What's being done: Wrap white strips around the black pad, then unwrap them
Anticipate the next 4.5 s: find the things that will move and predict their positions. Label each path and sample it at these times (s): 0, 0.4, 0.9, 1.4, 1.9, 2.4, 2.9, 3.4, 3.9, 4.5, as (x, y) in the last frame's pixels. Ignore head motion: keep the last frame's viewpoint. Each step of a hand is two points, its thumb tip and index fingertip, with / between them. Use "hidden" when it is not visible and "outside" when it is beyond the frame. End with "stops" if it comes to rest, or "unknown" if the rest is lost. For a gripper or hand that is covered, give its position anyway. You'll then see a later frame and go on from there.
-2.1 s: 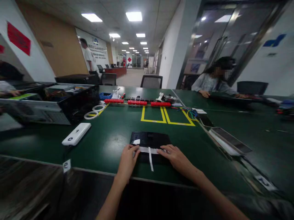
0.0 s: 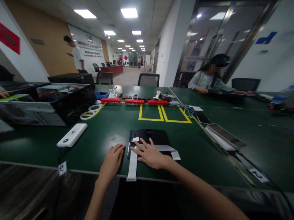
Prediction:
black rectangular pad: (149, 144) (174, 139) (193, 138) (193, 137) (193, 137) (192, 137) (190, 138) (182, 139) (158, 143) (148, 147)
white flat ribbon strip: (148, 149) (175, 142) (195, 142) (197, 140) (210, 133) stops
left hand: (122, 151)/(126, 146) (122, 151)/(126, 147) (123, 152)/(126, 147) (122, 151)/(126, 147) (123, 151)/(126, 147) (123, 151)/(126, 147) (123, 151)/(126, 147) (123, 151)/(126, 147) (125, 152)/(126, 146) (131, 161)/(131, 148)
right hand: (137, 159)/(130, 148) (166, 151)/(159, 139) (184, 147)/(178, 138) (192, 142)/(185, 139) (203, 132)/(201, 126) (193, 138)/(188, 134) (198, 135)/(193, 132) (197, 137)/(194, 135) (175, 146)/(170, 137) (163, 148)/(158, 138)

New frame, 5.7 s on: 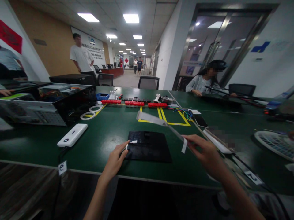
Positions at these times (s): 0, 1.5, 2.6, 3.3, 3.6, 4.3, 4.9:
black rectangular pad: (148, 146) (148, 146) (148, 146) (148, 145) (164, 144) (191, 142) (191, 142)
white flat ribbon strip: (174, 130) (145, 149) (146, 150) (146, 149) (165, 148) (187, 140) (213, 137)
left hand: (127, 148)/(130, 141) (136, 160)/(136, 151) (134, 151)/(137, 148) (120, 150)/(124, 145) stops
right hand: (188, 144)/(181, 137) (151, 161)/(143, 152) (150, 163)/(144, 151) (139, 155)/(133, 147) (158, 152)/(150, 145) (188, 142)/(186, 142) (209, 132)/(208, 132)

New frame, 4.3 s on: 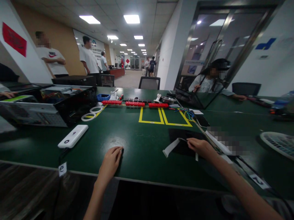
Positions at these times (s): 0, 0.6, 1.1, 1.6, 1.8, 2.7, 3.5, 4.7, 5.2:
black rectangular pad: (192, 143) (192, 143) (192, 142) (163, 148) (155, 149) (148, 146) stops
white flat ribbon strip: (188, 141) (214, 138) (218, 142) (218, 142) (218, 142) (220, 141) (187, 138) (142, 151) (142, 150)
left hand: (121, 152)/(124, 148) (121, 152)/(124, 148) (121, 152)/(124, 148) (125, 155)/(127, 149) (130, 163)/(131, 150) (131, 158)/(132, 149) (121, 150)/(125, 145) (135, 156)/(142, 152) (139, 158)/(142, 152)
right hand: (189, 143)/(186, 144) (211, 133)/(210, 133) (187, 142)/(188, 136) (157, 150)/(160, 140) (149, 152)/(153, 141) (220, 142)/(220, 137) (206, 149)/(195, 141) (149, 155)/(145, 153) (148, 160)/(143, 154)

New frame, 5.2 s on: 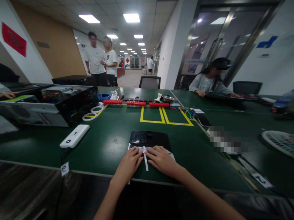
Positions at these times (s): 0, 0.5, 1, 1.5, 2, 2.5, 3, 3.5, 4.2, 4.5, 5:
black rectangular pad: (150, 145) (150, 145) (150, 145) (151, 146) (181, 143) (194, 143) (198, 144) (196, 144) (162, 150) (154, 153) (152, 150)
white flat ribbon strip: (144, 150) (144, 150) (144, 151) (145, 151) (180, 147) (195, 147) (206, 128) (216, 129) stops
left hand: (141, 158)/(144, 151) (142, 157)/(144, 152) (121, 148)/(124, 143) (120, 151)/(124, 148) (121, 151)/(124, 148) (121, 151)/(123, 148) (121, 151)/(123, 148) (121, 151)/(124, 148) (128, 157)/(128, 148) (130, 165)/(132, 150) (131, 168)/(132, 152)
right hand: (150, 160)/(145, 153) (150, 172)/(144, 158) (151, 156)/(144, 148) (131, 157)/(129, 145) (168, 153)/(162, 141) (185, 150)/(180, 146) (203, 129)/(203, 126) (194, 139)/(193, 133) (153, 146)/(160, 135) (143, 147)/(149, 136) (177, 143)/(177, 133)

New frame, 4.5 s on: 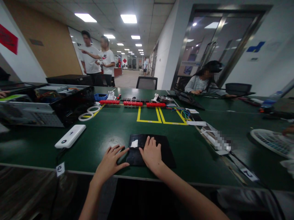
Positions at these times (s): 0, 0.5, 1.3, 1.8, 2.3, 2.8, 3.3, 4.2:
white flat ribbon strip: (208, 128) (208, 128) (211, 123) (159, 137) (145, 149) (145, 151) stops
left hand: (127, 164)/(129, 149) (128, 166)/(129, 151) (129, 161)/(130, 148) (117, 148)/(124, 143) (134, 155)/(138, 149) (141, 163)/(142, 152) (142, 165)/(142, 153) (136, 159)/(138, 150)
right hand: (140, 146)/(146, 135) (173, 141)/(172, 132) (221, 138)/(217, 127) (192, 149)/(173, 138) (164, 155)/(151, 150) (161, 158)/(149, 155) (154, 164)/(147, 154) (147, 169)/(142, 154)

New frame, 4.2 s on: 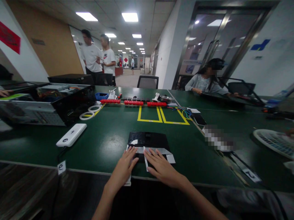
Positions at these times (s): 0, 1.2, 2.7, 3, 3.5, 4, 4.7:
black rectangular pad: (148, 146) (185, 140) (191, 140) (192, 140) (176, 142) (154, 148) (149, 149)
white flat ribbon strip: (144, 150) (185, 145) (207, 130) stops
left hand: (136, 158)/(138, 149) (118, 150)/(120, 146) (119, 150)/(120, 145) unknown
right hand: (148, 168)/(143, 153) (175, 149)/(169, 138) (196, 129)/(195, 128) (188, 139)/(187, 136) (172, 143)/(173, 135) (145, 150)/(148, 140) (178, 134)/(177, 129)

